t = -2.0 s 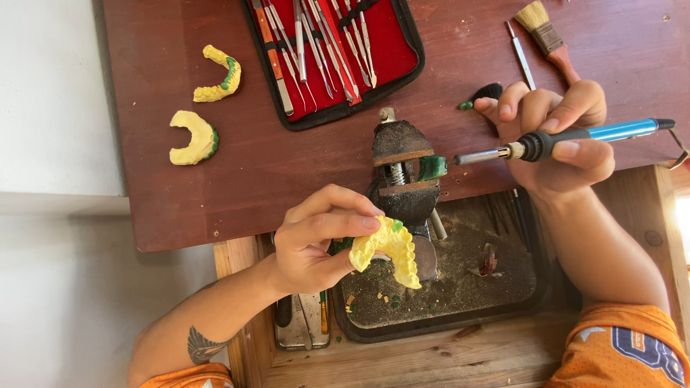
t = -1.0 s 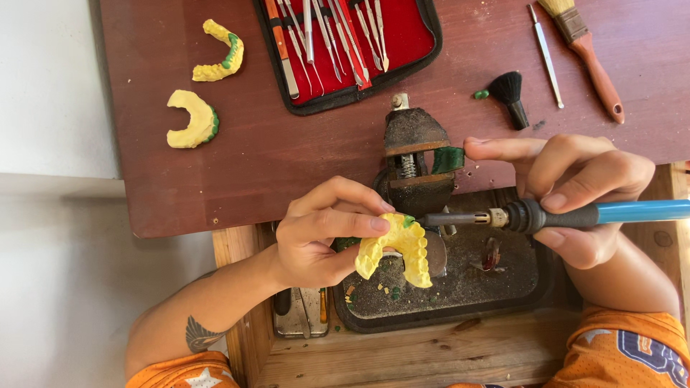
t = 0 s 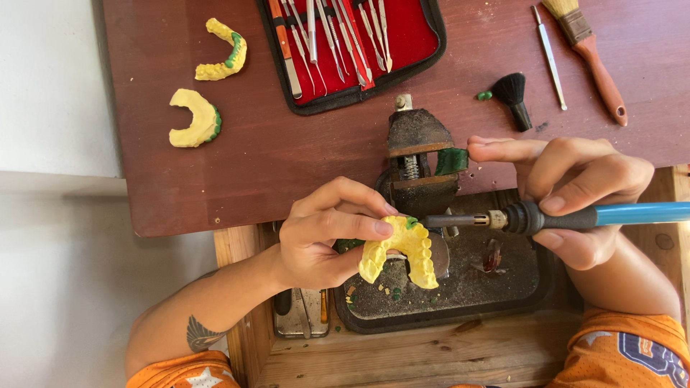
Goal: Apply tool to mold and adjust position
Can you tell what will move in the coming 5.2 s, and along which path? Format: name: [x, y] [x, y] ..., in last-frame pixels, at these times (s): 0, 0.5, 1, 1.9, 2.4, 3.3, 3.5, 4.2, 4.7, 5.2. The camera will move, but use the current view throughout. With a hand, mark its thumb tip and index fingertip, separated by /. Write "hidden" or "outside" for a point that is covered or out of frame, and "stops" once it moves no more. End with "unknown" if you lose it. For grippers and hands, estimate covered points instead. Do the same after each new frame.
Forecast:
yellow dental mold with small green wax spot: [402, 238] [402, 238] [402, 238] [401, 238] [401, 237] [401, 237] [401, 238] [398, 237] [386, 206] [420, 179]
blue soldering iron: [555, 217] [557, 216] [555, 215] [556, 214] [554, 213] [557, 213] [557, 214] [559, 209] [589, 157] [585, 109]
left hand: [389, 244]/[385, 230] [389, 244]/[385, 230] [389, 247]/[385, 230] [388, 245]/[387, 229] [390, 247]/[387, 228] [388, 247]/[387, 228] [387, 245]/[386, 228] [379, 242]/[386, 218] [358, 211]/[353, 166] [396, 177]/[399, 159]
right hand: [540, 228]/[553, 210] [546, 230]/[556, 211] [543, 228]/[555, 209] [545, 226]/[559, 208] [542, 226]/[554, 207] [546, 228]/[558, 206] [547, 228]/[560, 206] [559, 219]/[560, 198] [600, 166]/[598, 136] [583, 125]/[584, 94]

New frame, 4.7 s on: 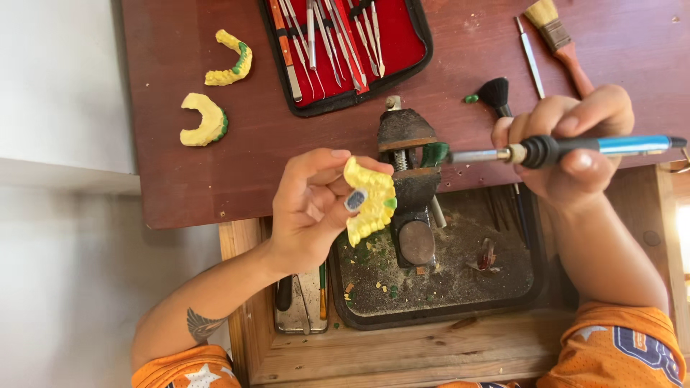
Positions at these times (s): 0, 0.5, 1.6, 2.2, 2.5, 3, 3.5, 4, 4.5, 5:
yellow dental mold with small green wax spot: [374, 198] [404, 171] [385, 193] [390, 201] stops
blue soldering iron: [565, 150] [565, 107] [569, 128] [570, 130] [569, 131] [569, 130] [567, 129] [569, 128] [576, 129] [550, 195]
left hand: [348, 204]/[342, 161] [381, 170]/[384, 153] [360, 235]/[385, 200] [369, 236]/[357, 150] [371, 239]/[368, 162] [365, 248]/[360, 153] [365, 244]/[369, 161] [366, 240]/[368, 175] [363, 237]/[381, 205] [360, 245]/[382, 209]
right hand: [574, 158]/[572, 130] [563, 122]/[563, 93] [566, 139]/[560, 118] [565, 140]/[562, 121] [565, 140]/[560, 121] [565, 139]/[560, 120] [565, 140]/[557, 119] [566, 138]/[560, 120] [576, 140]/[570, 120] [539, 214]/[554, 185]

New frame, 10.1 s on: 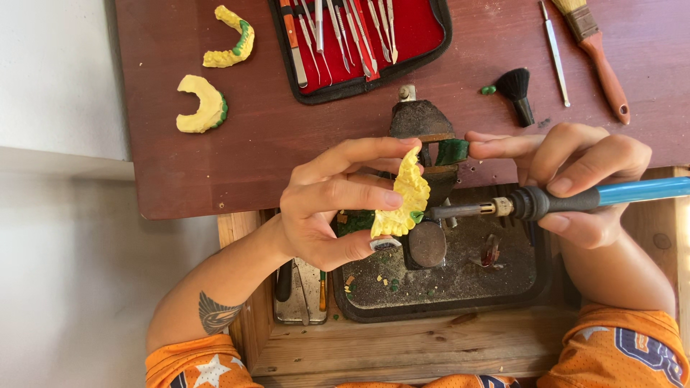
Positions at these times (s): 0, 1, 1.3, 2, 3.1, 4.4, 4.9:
blue soldering iron: [557, 199] [594, 172] [606, 138] [594, 135] stops
left hand: [377, 235]/[395, 202] [369, 230]/[394, 191] [366, 211]/[394, 161] [382, 221]/[398, 176] stops
right hand: [551, 218]/[565, 191] [590, 187]/[602, 157] [602, 149]/[609, 123] [591, 143]/[595, 121] stops

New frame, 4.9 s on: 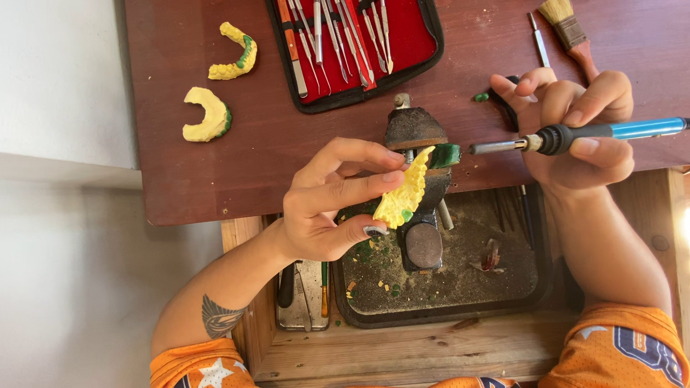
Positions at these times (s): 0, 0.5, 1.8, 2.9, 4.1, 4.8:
blue soldering iron: [580, 136] [581, 136] [544, 214] [542, 211] [542, 209] [556, 201]
left hand: [380, 222]/[393, 178] [378, 220]/[392, 177] [367, 219]/[395, 181] [368, 219]/[394, 180] [368, 219]/[394, 180] [362, 219]/[391, 184]
right hand: [581, 147]/[578, 121] [583, 146]/[579, 120] [530, 225]/[548, 208] [531, 225]/[547, 207] [533, 222]/[550, 204] [548, 218]/[561, 192]

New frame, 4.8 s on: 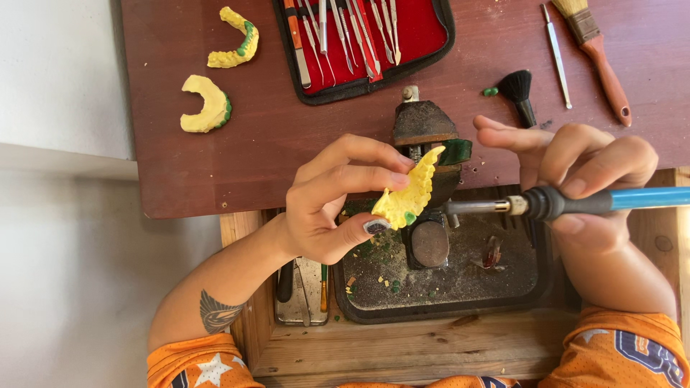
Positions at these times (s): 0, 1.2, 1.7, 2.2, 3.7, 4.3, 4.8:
yellow dental mold with small green wax spot: [409, 195] [417, 192] [418, 196] [416, 198] [416, 208] [417, 202] [411, 204]
blue soldering iron: [572, 203] [596, 130] [594, 130] [593, 130] [593, 128] [603, 131] [575, 199]
left hand: [371, 218]/[400, 181] [401, 230]/[399, 198] [400, 234]/[391, 166] [403, 236]/[390, 157] [401, 245]/[395, 167] [400, 240]/[392, 156] [395, 235]/[391, 166]
right hand: [563, 220]/[578, 193] [595, 140]/[592, 115] [594, 140]/[592, 113] [592, 139]/[589, 114] [592, 135]/[586, 113] [606, 136]/[600, 115] [566, 212]/[580, 190]

